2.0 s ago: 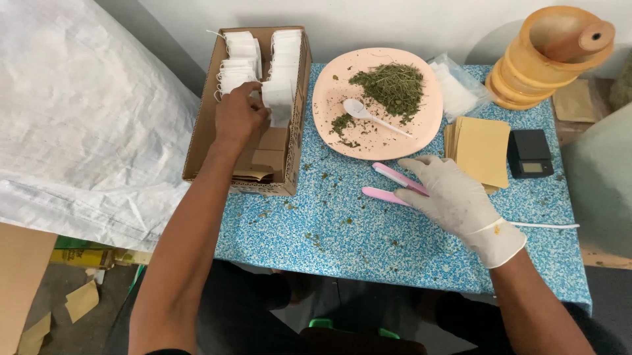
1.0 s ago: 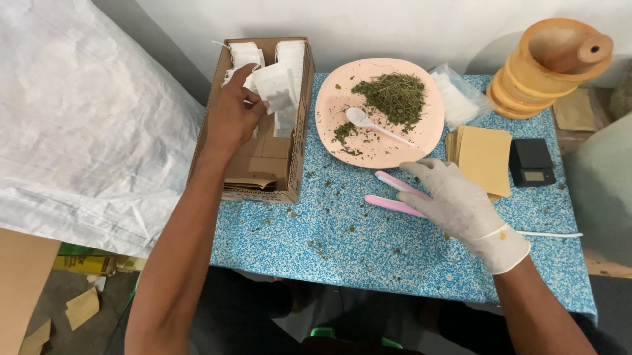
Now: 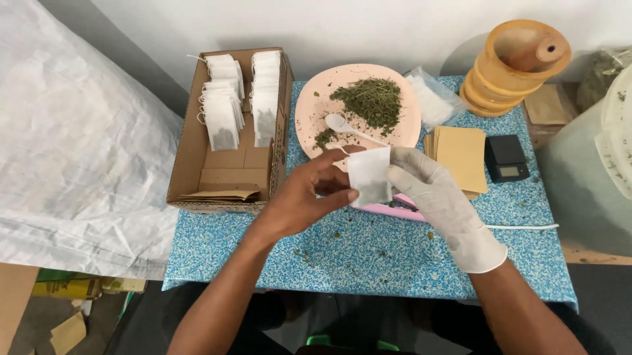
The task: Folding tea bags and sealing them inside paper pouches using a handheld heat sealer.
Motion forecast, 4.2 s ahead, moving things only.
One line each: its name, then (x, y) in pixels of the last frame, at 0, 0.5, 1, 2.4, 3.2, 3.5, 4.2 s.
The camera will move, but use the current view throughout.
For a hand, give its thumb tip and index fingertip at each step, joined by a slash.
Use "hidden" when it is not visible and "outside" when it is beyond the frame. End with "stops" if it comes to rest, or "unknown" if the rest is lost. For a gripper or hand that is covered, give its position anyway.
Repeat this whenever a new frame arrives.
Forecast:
white filled tea bag: (370, 177) (377, 180) (365, 186) (318, 176) (349, 193) (358, 195) (364, 203)
pink handheld heat sealer: (397, 207) (397, 207) (397, 207) (376, 201) (382, 194) (374, 193) (376, 192)
left hand: (357, 198)/(359, 156) (355, 207)/(342, 199) (352, 196)/(341, 152) (308, 183)/(303, 151) (338, 208)/(340, 174) (344, 212)/(345, 178) (350, 214)/(350, 180)
right hand: (387, 170)/(383, 150) (386, 165)/(383, 164) (372, 172)/(371, 169) (393, 222)/(397, 201) (404, 221)/(391, 185) (392, 222)/(380, 189) (389, 219)/(380, 189)

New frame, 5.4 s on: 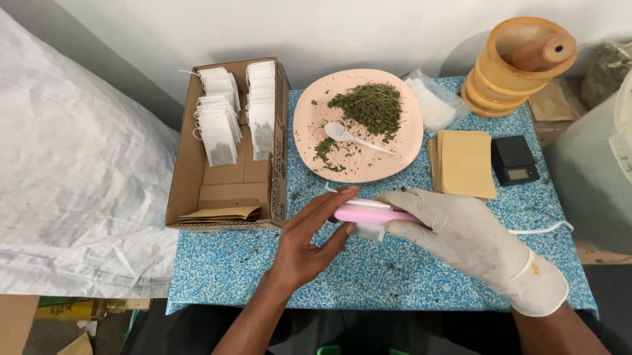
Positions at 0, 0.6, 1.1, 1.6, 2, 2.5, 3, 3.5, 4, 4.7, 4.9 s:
white filled tea bag: (367, 225) (359, 215) (355, 216) (356, 216) (355, 216) (345, 217) (350, 210) (350, 206) (350, 201) stops
pink handheld heat sealer: (379, 213) (377, 218) (375, 219) (375, 218) (372, 217) (361, 218) (366, 210) (369, 215) (369, 207) stops
left hand: (351, 227)/(349, 193) (351, 234)/(333, 173) (349, 234)/(354, 205) (351, 230)/(356, 205) (350, 229)/(354, 202) (356, 229)/(349, 204) (369, 216)/(357, 204) (363, 212)/(358, 204) (331, 210)/(353, 189) (345, 212)/(352, 199) (345, 211)/(352, 199)
right hand: (390, 227)/(378, 202) (388, 235)/(380, 204) (387, 236)/(377, 205) (381, 233)/(378, 210) (377, 229)/(383, 213) (363, 229)/(373, 213) (368, 220)/(376, 204) (373, 226)/(356, 200) (376, 216)/(363, 190) (374, 220)/(363, 191) (372, 221)/(363, 190)

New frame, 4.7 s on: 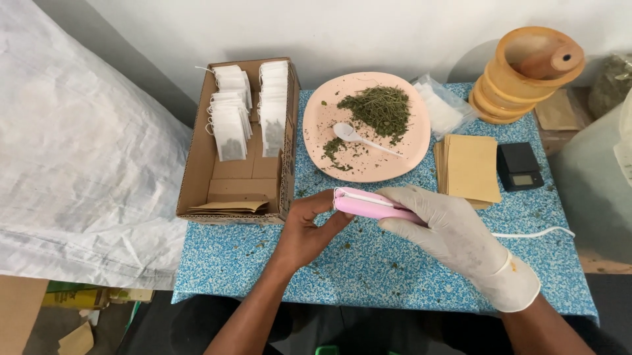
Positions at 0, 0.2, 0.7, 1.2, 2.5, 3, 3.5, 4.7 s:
white filled tea bag: (361, 198) (362, 198) (362, 197) (365, 197) hidden hidden hidden (356, 210)
pink handheld heat sealer: (378, 206) (379, 205) (377, 205) (381, 205) (374, 224) (376, 222) (373, 216) (382, 202)
left hand: (354, 210)/(362, 197) (354, 208)/(362, 196) (352, 207)/(360, 196) (351, 211)/(354, 188) (359, 236)/(369, 209) (360, 233)/(373, 216) (358, 227)/(363, 216) (355, 220)/(354, 186)
right hand: (382, 218)/(373, 189) (381, 219)/(373, 189) (378, 220)/(371, 189) (382, 222)/(377, 193) (377, 236)/(379, 220) (374, 235)/(373, 215) (373, 230)/(376, 204) (385, 216)/(381, 189)

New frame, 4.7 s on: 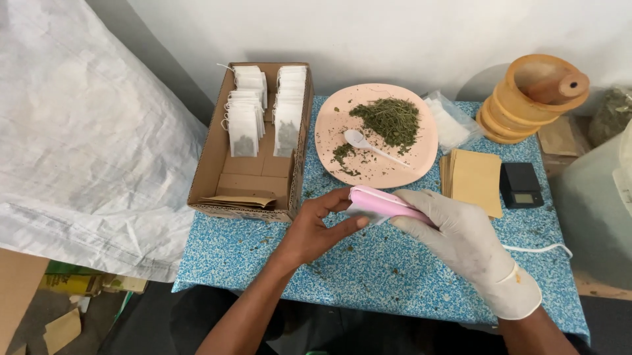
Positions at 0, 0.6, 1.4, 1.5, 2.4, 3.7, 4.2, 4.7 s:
white filled tea bag: (366, 212) (365, 215) (362, 214) (363, 214) (366, 219) (368, 225) stops
left hand: (365, 221)/(366, 188) (368, 214)/(369, 222) (370, 213)/(363, 228) (369, 214)/(364, 228) (367, 219)/(367, 223) (372, 223)/(355, 244) (372, 221)/(360, 241) (374, 222)/(361, 240)
right hand: (394, 220)/(391, 193) (389, 221)/(386, 196) (387, 224)/(383, 204) (383, 224)/(378, 205) (383, 222)/(379, 206) (393, 225)/(389, 214) stops

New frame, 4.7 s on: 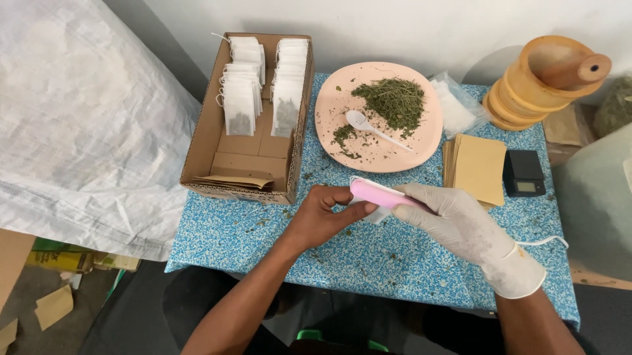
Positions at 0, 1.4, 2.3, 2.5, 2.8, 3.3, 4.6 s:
white filled tea bag: (372, 210) (370, 205) (350, 173) stops
pink handheld heat sealer: (391, 197) (397, 194) (427, 194) (412, 204) (407, 206) (405, 206) (418, 217)
left hand: (378, 207)/(363, 225) (371, 199)/(375, 195) (348, 178)/(320, 201) (341, 179)/(341, 185) (341, 180)/(342, 186) (342, 181)/(342, 186) (348, 176)/(316, 198)
right hand: (395, 206)/(391, 198) (393, 208)/(390, 184) (416, 214)/(419, 187) (398, 223)/(406, 192) (395, 224)/(401, 193) (392, 223)/(401, 192) (486, 205)/(483, 190)

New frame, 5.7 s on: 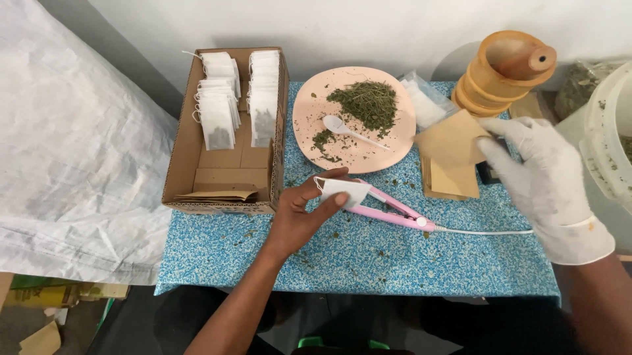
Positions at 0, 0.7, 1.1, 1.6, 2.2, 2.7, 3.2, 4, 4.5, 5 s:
white filled tea bag: (345, 193) (352, 207) (361, 220) (347, 218) (351, 214) (357, 205) (398, 162) (415, 184) (391, 212) hidden
brown paper pouch: (453, 141) (360, 203) (363, 222) (364, 217) (355, 212) (351, 208) (339, 217) (359, 190) (350, 191) (339, 200)
left hand: (343, 199)/(350, 182) (349, 214)/(353, 206) (356, 226)/(364, 219) (356, 228)/(357, 230) (352, 218)/(360, 216) (348, 212)/(357, 201) (312, 175)/(317, 198) (339, 196)/(339, 170) (328, 182)/(315, 151) (352, 206)/(346, 206)
right hand: (483, 143)/(483, 126) (375, 186)/(363, 184) (387, 199)/(368, 198) (355, 220)/(338, 198) (363, 208)/(341, 201) (375, 200)/(364, 212) (395, 186)/(390, 167) (397, 183)/(405, 193) (383, 187)/(390, 197) (351, 211)/(367, 222)

